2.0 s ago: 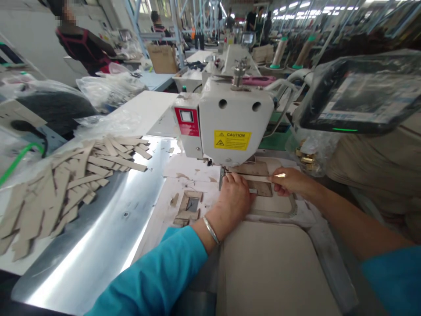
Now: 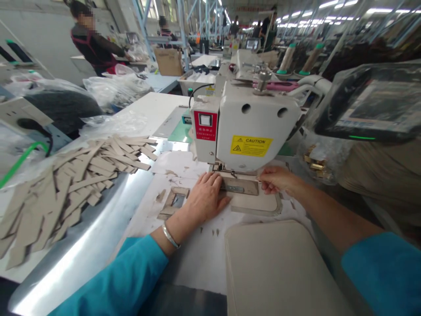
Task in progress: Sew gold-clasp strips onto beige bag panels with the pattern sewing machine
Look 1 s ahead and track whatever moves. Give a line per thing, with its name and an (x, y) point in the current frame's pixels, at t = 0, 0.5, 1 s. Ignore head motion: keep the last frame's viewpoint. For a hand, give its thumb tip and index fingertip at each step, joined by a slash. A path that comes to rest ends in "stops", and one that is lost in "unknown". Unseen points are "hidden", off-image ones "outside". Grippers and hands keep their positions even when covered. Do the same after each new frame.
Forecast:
beige strip with gold clasp: (241, 176) (259, 179) (258, 181)
left hand: (229, 197)/(226, 182) (244, 202)/(240, 184) (240, 207)/(239, 204)
right hand: (256, 179)/(261, 180) (277, 182)/(283, 184) (277, 184)/(283, 185)

